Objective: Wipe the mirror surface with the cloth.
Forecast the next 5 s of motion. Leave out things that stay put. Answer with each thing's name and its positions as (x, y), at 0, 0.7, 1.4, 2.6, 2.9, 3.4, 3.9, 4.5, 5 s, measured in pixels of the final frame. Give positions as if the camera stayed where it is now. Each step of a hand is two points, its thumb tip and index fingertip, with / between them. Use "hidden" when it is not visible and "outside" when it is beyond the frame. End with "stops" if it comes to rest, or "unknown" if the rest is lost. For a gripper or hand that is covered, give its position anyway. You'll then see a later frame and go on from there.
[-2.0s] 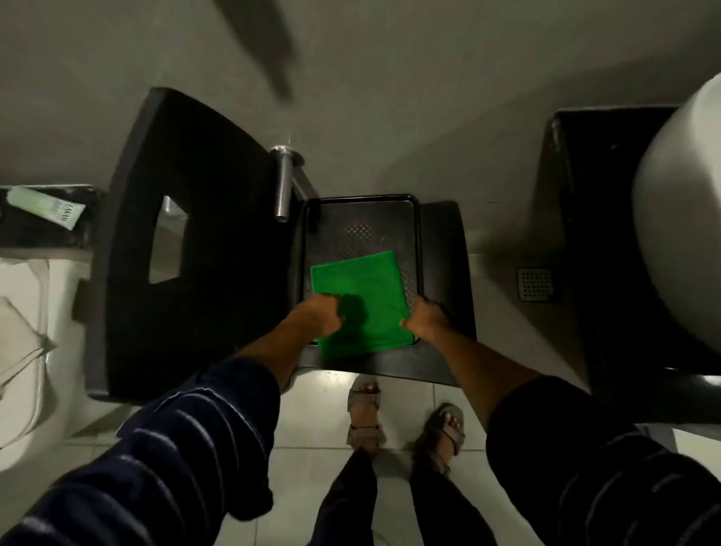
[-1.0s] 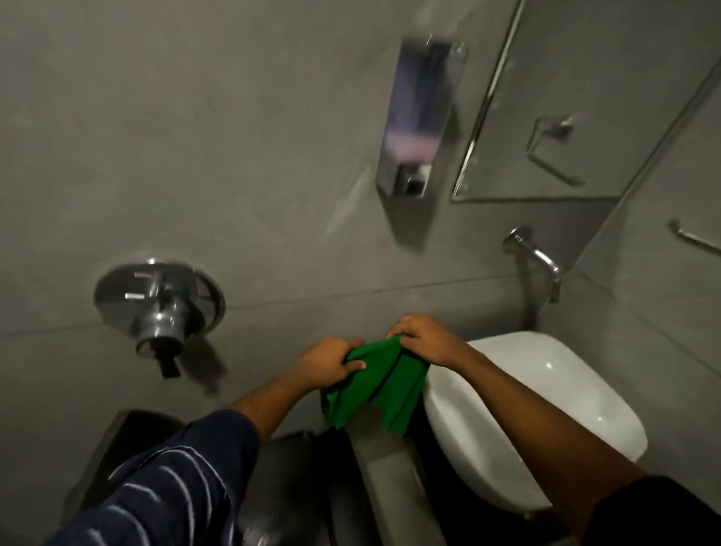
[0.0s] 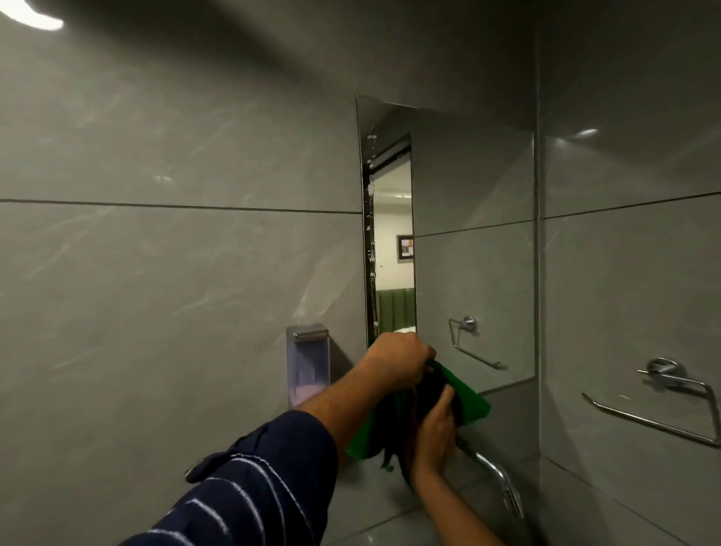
green cloth: (415, 411) (387, 423) (391, 251) (399, 205) (404, 149) (401, 178) (409, 288) (419, 385) (411, 277)
left hand: (430, 362)/(423, 357) (371, 257)/(373, 237) (347, 187)/(342, 151) (357, 163)/(356, 132) (361, 148)/(356, 112) (361, 146)/(354, 111) (367, 191)/(360, 158) (371, 273)/(366, 236) (379, 231)/(373, 197)
right hand: (418, 406)/(439, 391) (374, 401)/(403, 373) (363, 235)/(374, 197) (377, 180)/(379, 147) (376, 123)/(388, 87) (382, 163)/(370, 127) (386, 284)/(366, 263) (401, 384)/(375, 373) (439, 244)/(449, 223)

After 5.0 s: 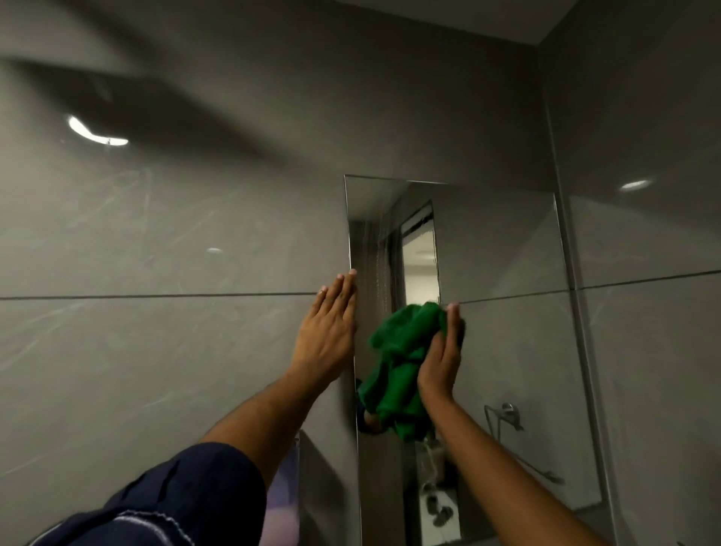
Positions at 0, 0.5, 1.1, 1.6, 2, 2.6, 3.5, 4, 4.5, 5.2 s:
green cloth: (408, 367) (426, 260) (402, 298) (414, 452) (427, 540) (452, 540) outside (474, 507) (556, 473) (565, 479)
left hand: (358, 317)/(354, 278) (338, 254)/(335, 220) (337, 267)/(334, 233) (354, 323)/(344, 288) (362, 391)/(346, 353) (396, 455)/(392, 406) (380, 431)/(360, 390) (381, 431)/(362, 389) (385, 430)/(365, 389) (386, 411)/(364, 368)
right hand: (440, 327)/(452, 301) (429, 210)/(441, 194) (368, 297)/(361, 256) (383, 468)/(360, 426) (399, 542)/(360, 518) (462, 509)/(448, 456) outside/(383, 513) (463, 485)/(483, 451) (557, 445)/(586, 440) (565, 441)/(590, 440)

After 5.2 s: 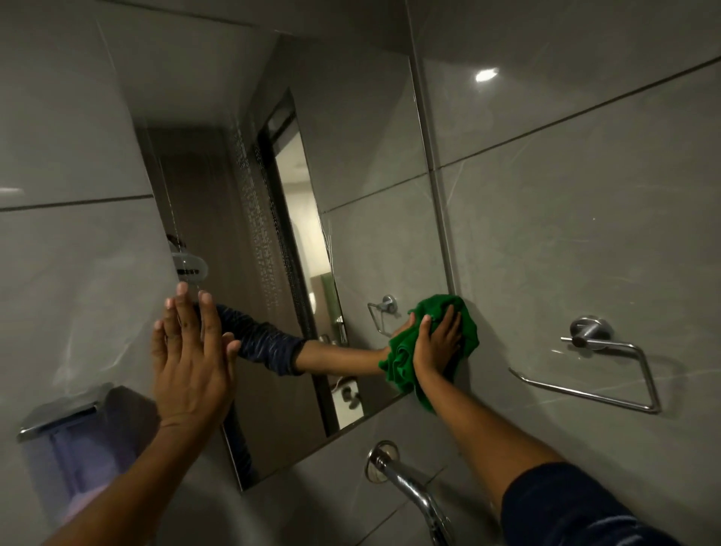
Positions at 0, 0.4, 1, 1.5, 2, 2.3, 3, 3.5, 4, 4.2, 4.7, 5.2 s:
green cloth: (430, 347) (421, 259) (404, 117) (299, 77) (231, 184) (254, 287) (296, 86) (249, 186) (258, 350) (270, 375) (259, 195) (272, 310)
left hand: (234, 334)/(195, 290) (184, 169)/(134, 123) (127, 48)/outside (128, 45)/outside (128, 71)/(92, 10) (157, 150)/(123, 101) (119, 110)/(90, 50) (138, 128)/(110, 75) (173, 218)/(141, 170) (179, 246)/(150, 201) (172, 250)/(149, 203) (192, 295)/(168, 248)
right hand: (428, 315)/(450, 309) (411, 224)/(436, 214) (379, 78)/(406, 56) (253, 63)/(254, 9) (192, 202)/(160, 157) (238, 315)/(200, 290) (268, 44)/(271, 11) (219, 214)/(188, 167) (256, 377)/(213, 377) (279, 398)/(225, 404) (239, 200)/(213, 151) (249, 328)/(218, 294)

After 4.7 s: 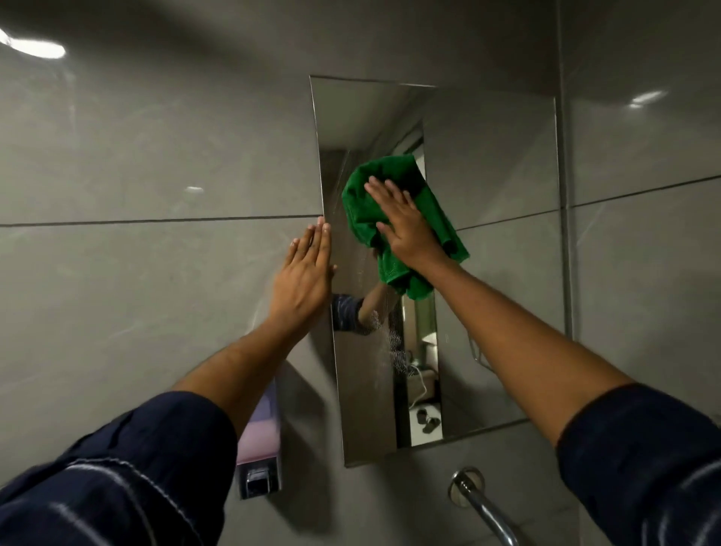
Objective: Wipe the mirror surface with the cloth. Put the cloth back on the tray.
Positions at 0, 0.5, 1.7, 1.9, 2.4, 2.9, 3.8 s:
green cloth: (399, 223) (394, 320) (418, 512) outside outside outside outside
left hand: (332, 260)/(322, 223) (340, 297)/(327, 258) (362, 520)/(340, 440) outside/(342, 484) outside outside outside
right hand: (382, 225)/(371, 186) (372, 331)/(354, 299) (398, 528)/(369, 518) (373, 539)/(352, 514) outside outside outside

